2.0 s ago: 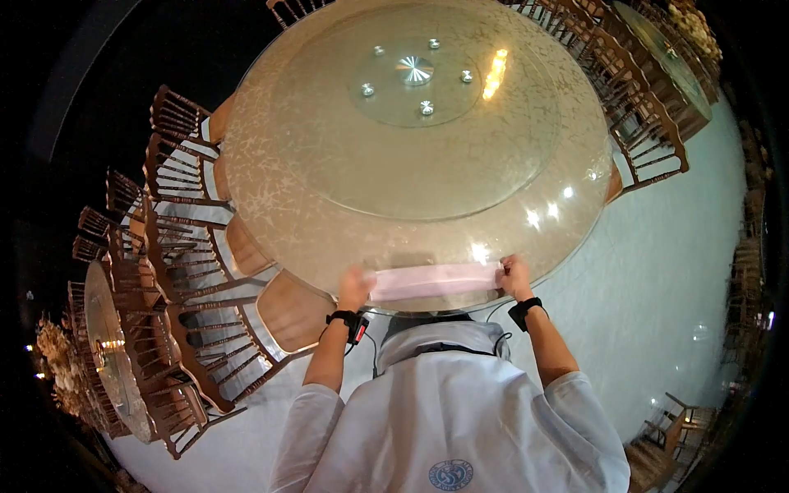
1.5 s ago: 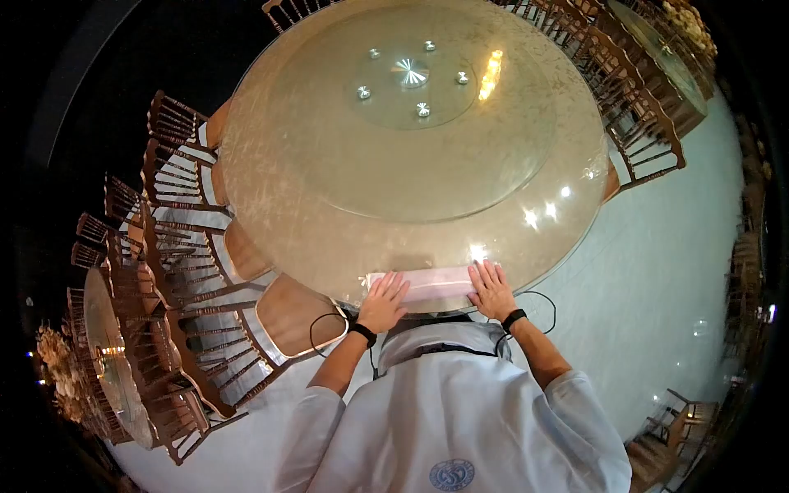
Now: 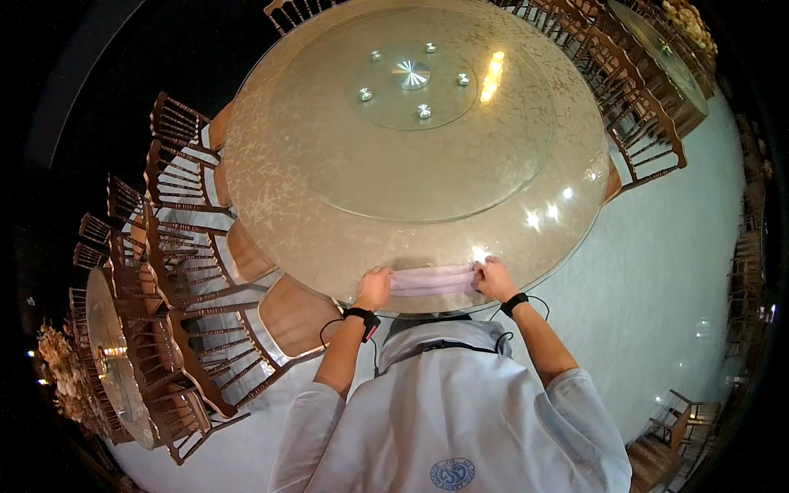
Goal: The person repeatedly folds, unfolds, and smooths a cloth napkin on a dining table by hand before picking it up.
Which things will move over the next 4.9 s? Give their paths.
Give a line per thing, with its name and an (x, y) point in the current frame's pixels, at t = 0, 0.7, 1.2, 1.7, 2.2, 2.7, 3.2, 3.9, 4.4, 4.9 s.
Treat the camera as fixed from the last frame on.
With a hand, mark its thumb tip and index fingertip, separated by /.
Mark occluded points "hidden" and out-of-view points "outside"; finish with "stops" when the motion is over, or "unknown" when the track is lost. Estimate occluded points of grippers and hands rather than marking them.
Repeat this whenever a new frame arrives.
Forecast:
pink cloth napkin: (433, 280) (432, 281) (433, 270) (435, 260) (432, 261) (432, 254) (433, 253) (433, 254) (436, 223) (439, 226)
left hand: (388, 278)/(390, 274) (390, 289)/(392, 278) (379, 265)/(380, 255) (404, 283)/(401, 257) (403, 290)/(401, 272) (371, 262)/(372, 257) (371, 246)/(368, 241) (378, 250)/(368, 250) (369, 214)/(366, 214) (366, 216)/(356, 214)
right hand: (479, 278)/(478, 273) (478, 285)/(475, 267) (487, 261)/(482, 252) (485, 273)/(482, 248) (482, 286)/(480, 269) (494, 246)/(493, 242) (491, 235)/(494, 231) (490, 244)/(495, 243) (505, 212)/(504, 213) (512, 213)/(511, 210)

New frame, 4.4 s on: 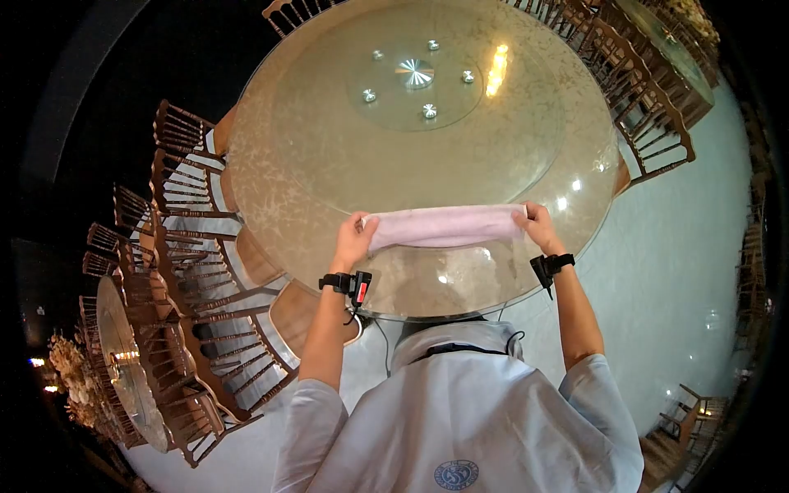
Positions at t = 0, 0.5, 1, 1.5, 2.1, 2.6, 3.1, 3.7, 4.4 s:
pink cloth napkin: (445, 227) (447, 229) (450, 211) (440, 275) (441, 275) (442, 275) (445, 289) (442, 288) (442, 259)
left hand: (377, 220)/(374, 219) (374, 222)/(364, 220) (371, 229)/(369, 216) (378, 305)/(372, 292) (387, 265)/(379, 259) (386, 264)/(385, 258) (384, 303)/(388, 299) (391, 294)/(379, 278) (378, 261)/(373, 256)
right hand: (514, 214)/(513, 214) (522, 215)/(520, 211) (532, 219)/(530, 210) (508, 295)/(505, 283) (487, 253)/(494, 241) (492, 243)/(492, 239) (509, 284)/(507, 276) (495, 276)/(509, 264) (511, 251)/(517, 243)

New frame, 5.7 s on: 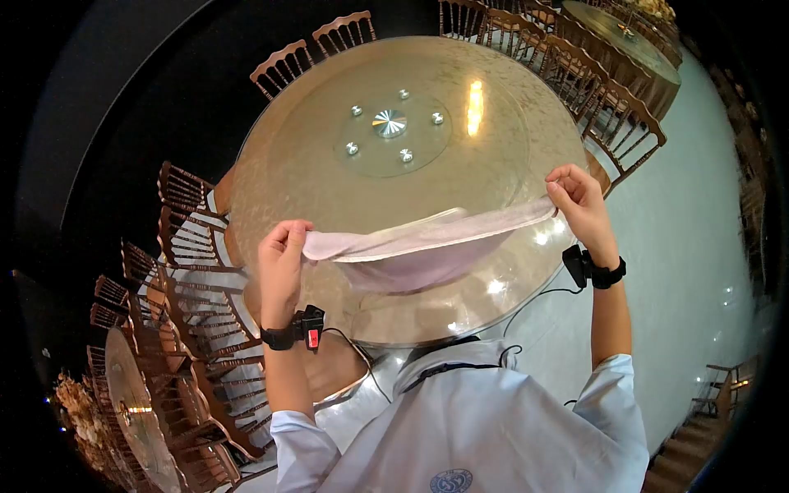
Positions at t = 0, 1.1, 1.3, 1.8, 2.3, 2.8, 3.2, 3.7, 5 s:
pink cloth napkin: (422, 250) (379, 216) (363, 213) (429, 305) (435, 303) (435, 305) (435, 306) (434, 281) (443, 228)
left hand: (303, 226)/(309, 226) (225, 193)/(202, 143) (166, 221)/(129, 168) (270, 338)/(264, 338) (356, 300)/(348, 289) (411, 356)/(406, 347) (403, 357)/(404, 352) (395, 313)/(391, 306) (305, 234)/(307, 231)
right hand: (550, 184)/(548, 182) (589, 112)/(573, 115) (661, 121)/(646, 98) (618, 252)/(622, 245) (510, 247)/(509, 242) (492, 331)/(498, 325) (495, 318)/(501, 317) (481, 286)/(482, 285) (536, 208)/(527, 192)

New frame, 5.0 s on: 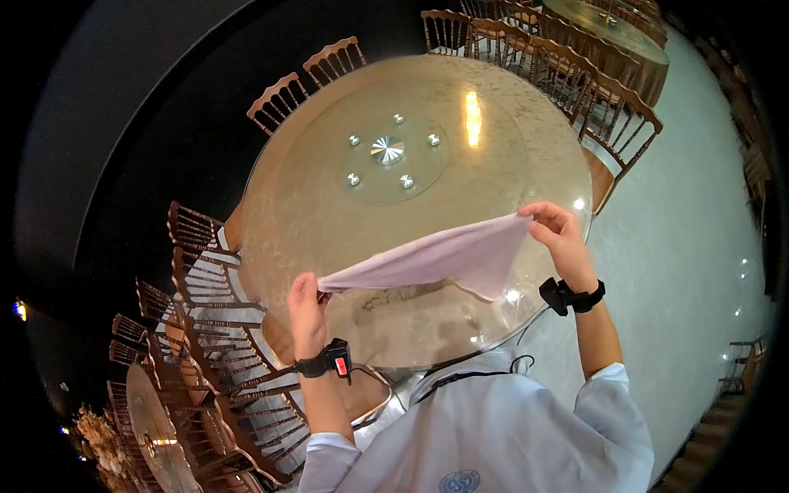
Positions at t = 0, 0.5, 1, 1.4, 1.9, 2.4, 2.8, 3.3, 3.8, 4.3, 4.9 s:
pink cloth napkin: (441, 259) (421, 270) (455, 264) (461, 274) (465, 273) (461, 275) (463, 278) (467, 283) (463, 287) stops
left hand: (312, 273)/(314, 270) (337, 257)/(329, 240) (379, 248)/(383, 232) (385, 259)/(387, 250) (391, 265)/(392, 255) (392, 266)/(397, 257) (399, 284)/(403, 273) (402, 288)/(406, 271) (400, 293)/(398, 280) (389, 297)/(394, 285) (383, 306)/(387, 297)
right hand: (531, 228)/(521, 213) (545, 213)/(539, 201) (576, 213)/(567, 201) (578, 211)/(571, 198) (572, 205)/(568, 196) (572, 205)/(568, 195) (568, 213)/(562, 204) (584, 219)/(571, 206) (582, 235)/(567, 224) (577, 228)/(566, 223) (574, 229)/(564, 223)

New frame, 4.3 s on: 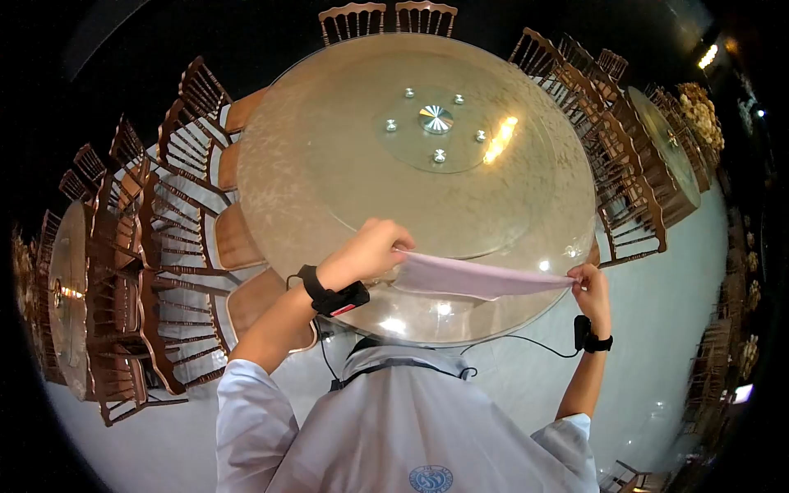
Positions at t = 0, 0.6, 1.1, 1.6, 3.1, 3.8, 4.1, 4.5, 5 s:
pink cloth napkin: (471, 279) (471, 280) (462, 264) (446, 264) (406, 318) (408, 307) stops
left hand: (402, 253)/(411, 244) (398, 259)/(404, 252) (394, 223)/(395, 222) (352, 281)/(358, 271) (346, 331)/(344, 334) (352, 294)/(348, 297) (349, 293)/(341, 291) (360, 315)/(364, 308) (368, 309)/(374, 302)
right hand: (578, 283)/(572, 274) (577, 282)/(573, 273) (569, 264)/(566, 260) (546, 296)/(538, 290) (460, 345)/(462, 348) (468, 307)/(466, 308) (471, 308)/(476, 310) (459, 332)/(460, 321) (452, 321)/(453, 312)

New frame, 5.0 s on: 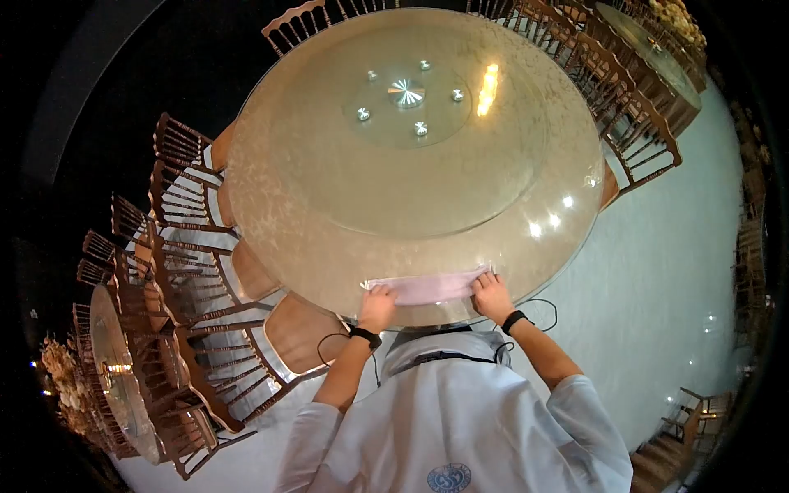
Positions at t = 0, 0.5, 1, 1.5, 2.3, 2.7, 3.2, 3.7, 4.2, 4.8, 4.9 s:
pink cloth napkin: (428, 288) (428, 295) (427, 295) (427, 297) (437, 289) (483, 268) (530, 241) (548, 216) (567, 170) (571, 142) (572, 139)
left hand: (390, 303)/(394, 295) (360, 291)/(362, 285) (374, 301)/(364, 301) (380, 310)/(377, 300) (406, 326)/(406, 296) (459, 296)/(455, 266) (521, 269)/(505, 242) (545, 238)/(523, 216) (572, 184)/(549, 167) (581, 158)/(560, 142) (581, 155)/(561, 140)
right hand: (477, 294)/(475, 284) (501, 275)/(506, 273) (482, 294)/(492, 294) (482, 300)/(492, 288) (462, 321)/(472, 291) (504, 300)/(516, 276) (550, 261)/(557, 242) (565, 237)/(572, 218) (585, 190)/(587, 173) (591, 153)/(588, 139) (591, 150)/(589, 136)

